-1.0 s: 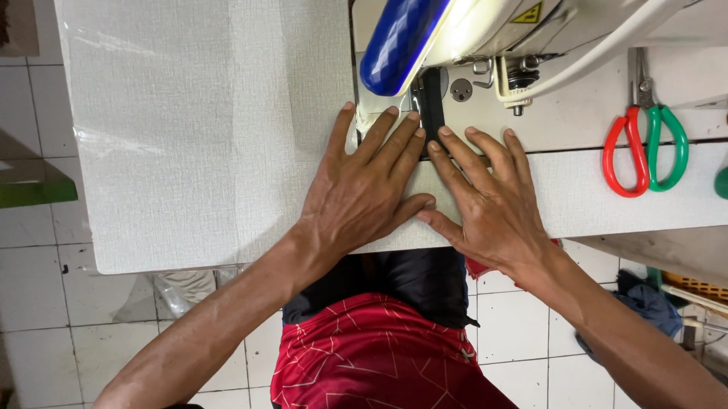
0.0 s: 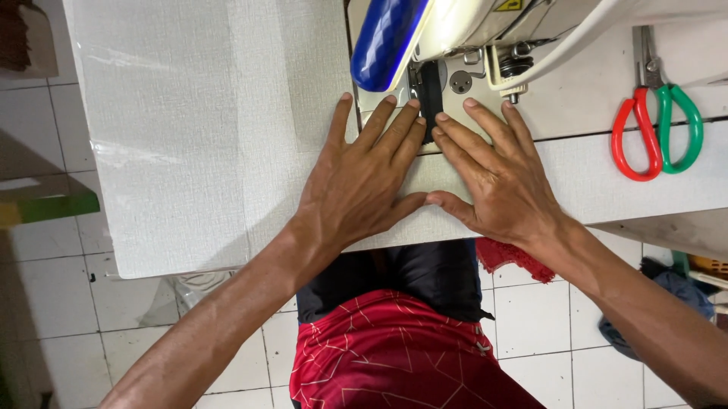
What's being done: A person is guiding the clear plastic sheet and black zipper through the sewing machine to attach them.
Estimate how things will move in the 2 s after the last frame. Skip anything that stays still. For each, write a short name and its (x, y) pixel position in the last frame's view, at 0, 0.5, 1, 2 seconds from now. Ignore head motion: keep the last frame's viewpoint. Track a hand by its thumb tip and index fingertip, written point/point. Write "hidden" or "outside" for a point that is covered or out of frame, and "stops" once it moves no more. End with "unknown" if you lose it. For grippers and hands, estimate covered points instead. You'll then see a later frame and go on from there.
right hand: (427, 199)/(436, 131) (422, 191)/(436, 124) (422, 184)/(434, 123) (426, 186)/(437, 126)

